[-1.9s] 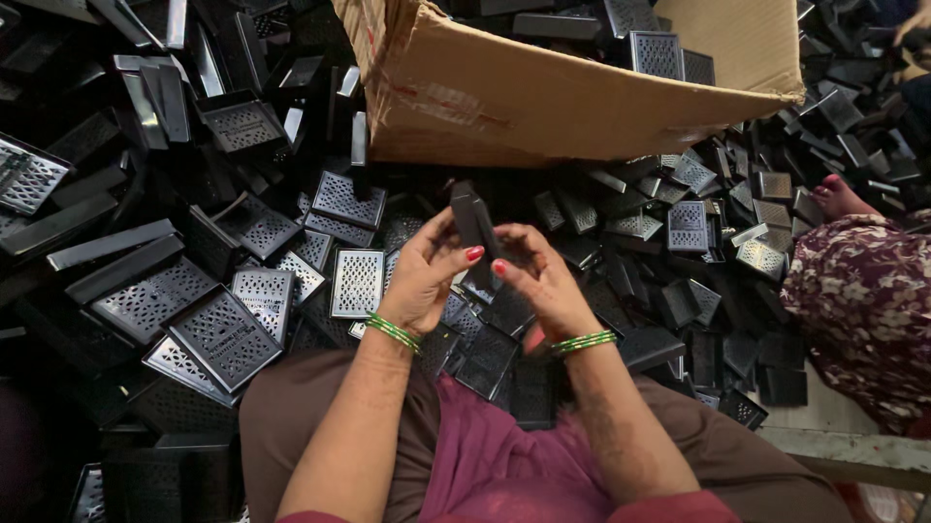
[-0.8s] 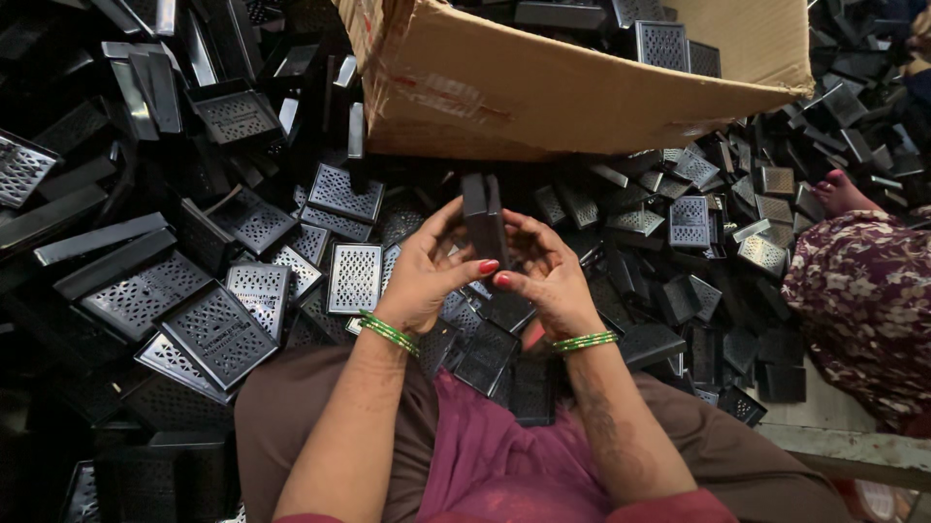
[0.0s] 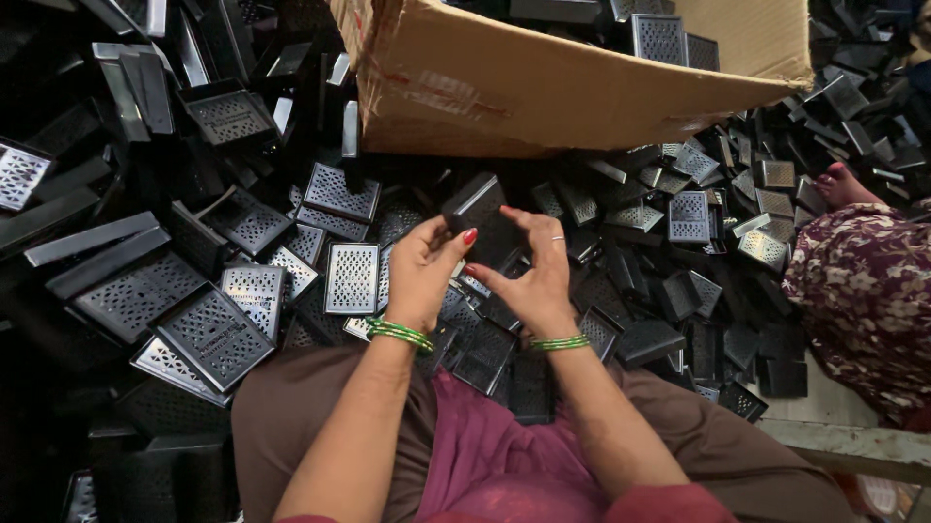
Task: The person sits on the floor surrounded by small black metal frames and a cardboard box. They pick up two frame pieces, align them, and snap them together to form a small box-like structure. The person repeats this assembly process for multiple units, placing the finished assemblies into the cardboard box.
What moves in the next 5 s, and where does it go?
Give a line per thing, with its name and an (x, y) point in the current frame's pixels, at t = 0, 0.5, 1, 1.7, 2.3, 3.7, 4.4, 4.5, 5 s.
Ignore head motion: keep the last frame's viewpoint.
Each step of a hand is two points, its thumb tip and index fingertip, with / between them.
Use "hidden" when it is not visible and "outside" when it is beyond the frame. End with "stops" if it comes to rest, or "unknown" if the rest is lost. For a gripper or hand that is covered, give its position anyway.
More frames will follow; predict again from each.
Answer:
black perforated frame piece: (477, 215) (490, 244) (489, 242) (481, 244) (476, 239) (663, 104) hidden hidden hidden
black perforated frame piece: (492, 230) (493, 254) (492, 252) (485, 247) (481, 240) (669, 109) hidden hidden hidden
black perforated frame piece: hidden hidden hidden hidden hidden (398, 286) (388, 215) (387, 208) (358, 191)
left hand: (469, 234)/(467, 213) (482, 247)/(477, 231) (479, 245)/(470, 235) (464, 237)/(483, 228) (462, 249)/(474, 213) (414, 301)/(386, 260) (415, 209)/(404, 196) (392, 202)/(399, 187) (296, 180)/(384, 173)
right hand: (469, 272)/(509, 213) (517, 228)/(507, 234) (512, 230)/(500, 240) (490, 242)/(490, 210) (479, 256)/(484, 222) (730, 96)/(767, 74) (464, 275)/(454, 263) (461, 276)/(448, 266) (477, 269)/(472, 262)

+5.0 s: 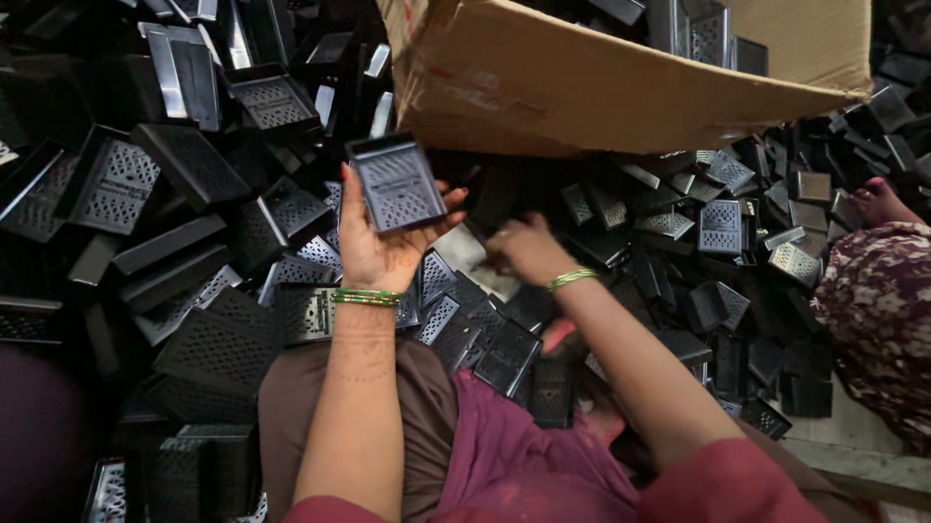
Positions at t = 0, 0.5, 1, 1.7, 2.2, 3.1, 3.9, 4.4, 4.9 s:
black perforated frame piece: (396, 185) (500, 232) (499, 220) (493, 252) (501, 249) hidden hidden hidden hidden
black perforated frame piece: (506, 254) (515, 230) (512, 217) (498, 251) (506, 255) hidden hidden hidden hidden
black perforated frame piece: hidden (388, 293) (388, 293) (388, 293) (388, 293) (383, 279) (420, 223) (482, 195) (509, 207)
black perforated frame piece: hidden hidden hidden hidden hidden hidden (458, 224) (518, 200) (526, 195)
left hand: (337, 171)/(422, 167) (493, 229)/(496, 213) (501, 232)/(498, 195) (491, 223)/(493, 219) (483, 220)/(481, 218) (407, 275)/(391, 256) (452, 242)/(403, 193) (477, 222)/(457, 185) (498, 249)/(490, 197)
right hand: (502, 268)/(497, 260) (530, 212)/(519, 197) (512, 223)/(521, 185) (514, 228)/(518, 206) (528, 219)/(513, 225) outside (460, 245)/(449, 234) (522, 214)/(513, 194) (526, 219)/(528, 185)

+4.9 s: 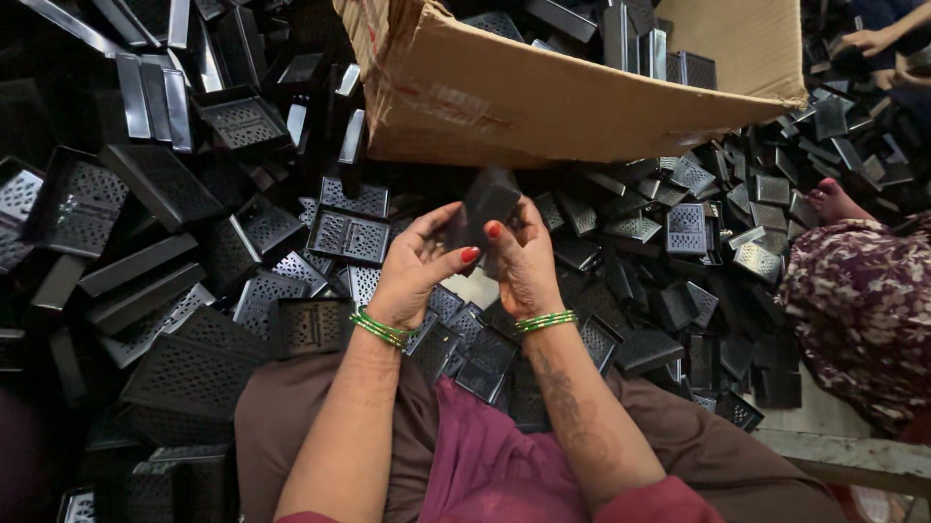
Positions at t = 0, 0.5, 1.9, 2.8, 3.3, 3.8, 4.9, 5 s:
black perforated frame piece: (495, 203) (482, 218) hidden hidden hidden hidden hidden hidden
black perforated frame piece: hidden hidden hidden (370, 232) (423, 236) (476, 368) stops
black perforated frame piece: hidden hidden hidden (416, 277) (537, 246) (486, 368) stops
left hand: (470, 257)/(461, 207) (481, 276)/(477, 248) (361, 230)/(362, 236) (393, 253)/(373, 235) (394, 233)/(401, 225) (460, 335)/(446, 333) (465, 380)/(454, 345) (461, 380)/(450, 346)
right hand: (494, 226)/(496, 194) (471, 242)/(494, 201) (515, 166)/(518, 160) (415, 286)/(422, 283) (542, 262)/(552, 253) (498, 362)/(484, 345) (488, 407)/(483, 344) (487, 404)/(483, 343)

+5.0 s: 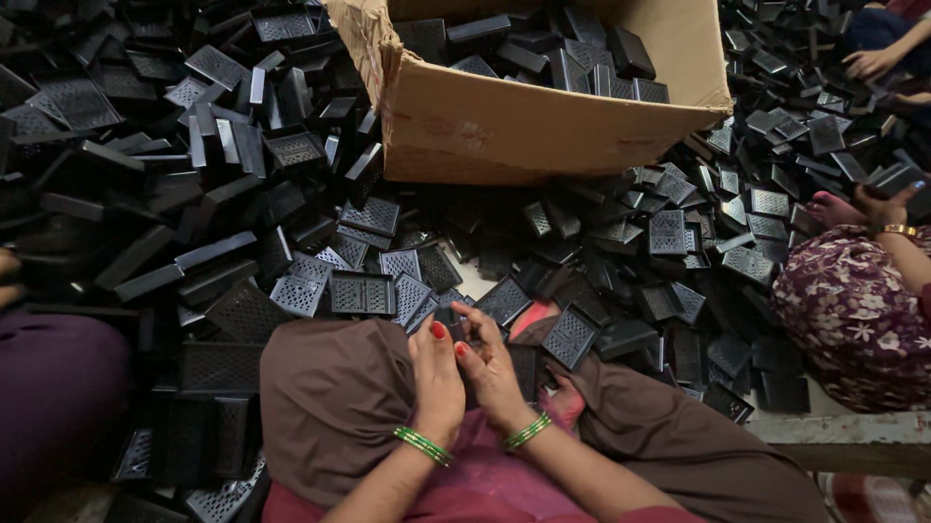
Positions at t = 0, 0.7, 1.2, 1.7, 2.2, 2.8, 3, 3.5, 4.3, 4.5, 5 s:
black perforated frame piece: (452, 331) (463, 348) (441, 316) (621, 64) hidden hidden hidden hidden hidden hidden hidden
black perforated frame piece: (460, 331) (468, 348) (446, 320) (624, 67) hidden hidden hidden hidden hidden hidden hidden
black perforated frame piece: hidden hidden hidden hidden (392, 248) (395, 255) (389, 247) (396, 306) (413, 310) (416, 316) (411, 304)
black perforated frame piece: hidden hidden hidden hidden hidden (446, 288) (447, 289) (434, 314) (427, 310) (430, 313) (449, 314)
left hand: (439, 333)/(436, 315) (440, 325)/(454, 322) (414, 299)/(416, 304) (425, 323)/(403, 278) (398, 293)/(391, 273) (391, 297)/(387, 277) (391, 279)/(381, 273) (400, 324)/(403, 314) (413, 332)/(403, 293) (414, 326)/(406, 296) (410, 304)/(398, 298)
right hand: (457, 349)/(459, 307) (484, 318)/(473, 304) (458, 320)/(469, 312) (578, 119)/(637, 95) (435, 306)/(437, 287) (462, 333)/(455, 305) (463, 331)/(456, 309) (441, 297)/(437, 278) (408, 330)/(422, 288) (419, 326)/(425, 284) (442, 298)/(439, 265)

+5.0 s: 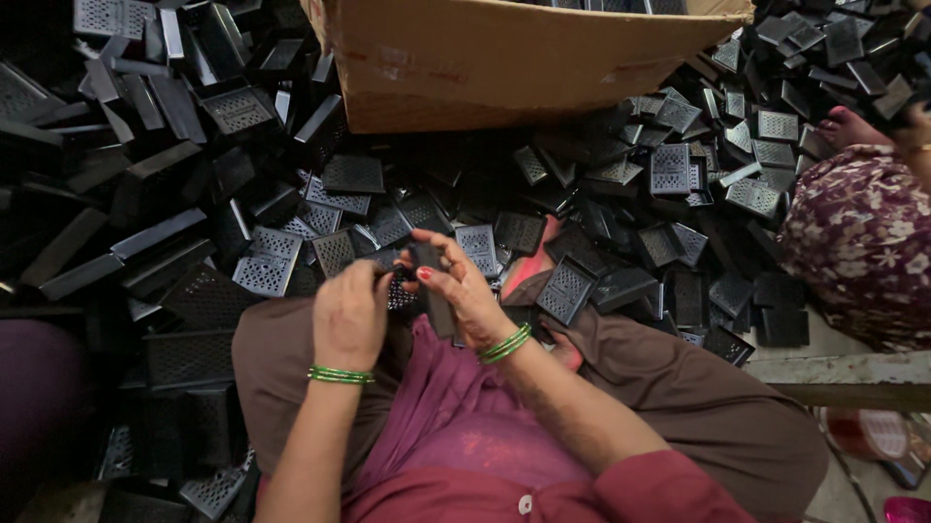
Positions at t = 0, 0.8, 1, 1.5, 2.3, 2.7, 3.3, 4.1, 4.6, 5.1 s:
black perforated frame piece: (390, 279) (447, 275) (410, 268) (408, 284) (410, 291) (405, 283) (399, 278) (398, 274) (400, 275) (372, 299)
black perforated frame piece: (432, 288) (456, 272) (422, 264) (416, 283) (417, 290) (413, 283) (408, 278) (407, 268) (410, 270) (377, 297)
left hand: (389, 279)/(375, 272) (433, 311)/(412, 276) (417, 297)/(408, 264) (401, 286)/(397, 262) (400, 294)/(389, 271) (400, 285)/(391, 262) (405, 277)/(385, 254) (415, 297)/(385, 250) (404, 306)/(369, 242) (325, 261)/(332, 287)
right hand: (423, 272)/(417, 233) (461, 242)/(431, 233) (428, 273)/(419, 235) (415, 283)/(413, 245) (413, 287)/(411, 246) (413, 285)/(407, 242) (424, 281)/(414, 241) (421, 283)/(406, 241) (416, 296)/(410, 257) (388, 327)/(382, 290)

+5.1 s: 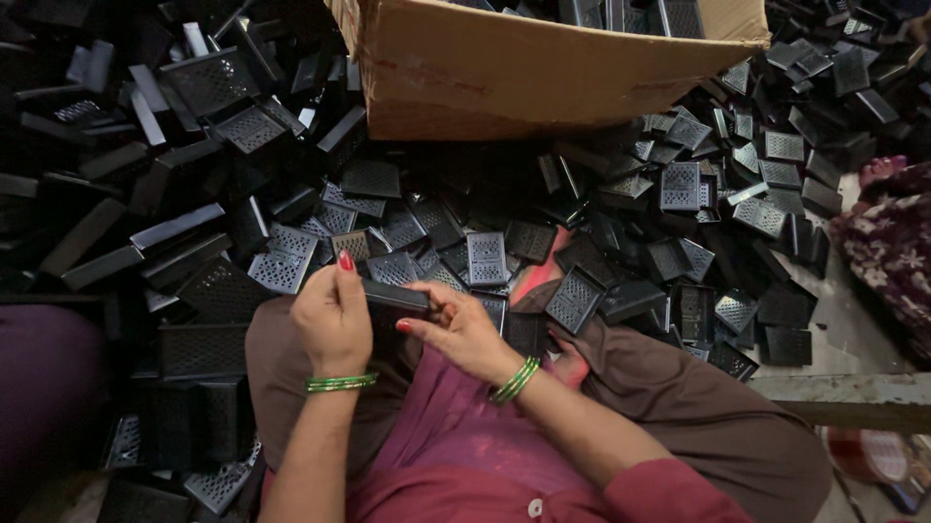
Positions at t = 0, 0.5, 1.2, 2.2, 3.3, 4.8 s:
black perforated frame piece: hidden hidden (402, 274) (438, 282) (428, 269) hidden
black perforated frame piece: hidden hidden hidden (455, 277) (434, 266) hidden
left hand: (347, 259)/(350, 285) (353, 273)/(362, 287) (429, 284)/(405, 270) (422, 238)/(432, 235) (417, 258)/(424, 253) (427, 282)/(422, 267)
right hand: (404, 327)/(400, 290) (405, 330)/(425, 314) outside (444, 251)/(445, 227) (430, 262)/(433, 230) outside

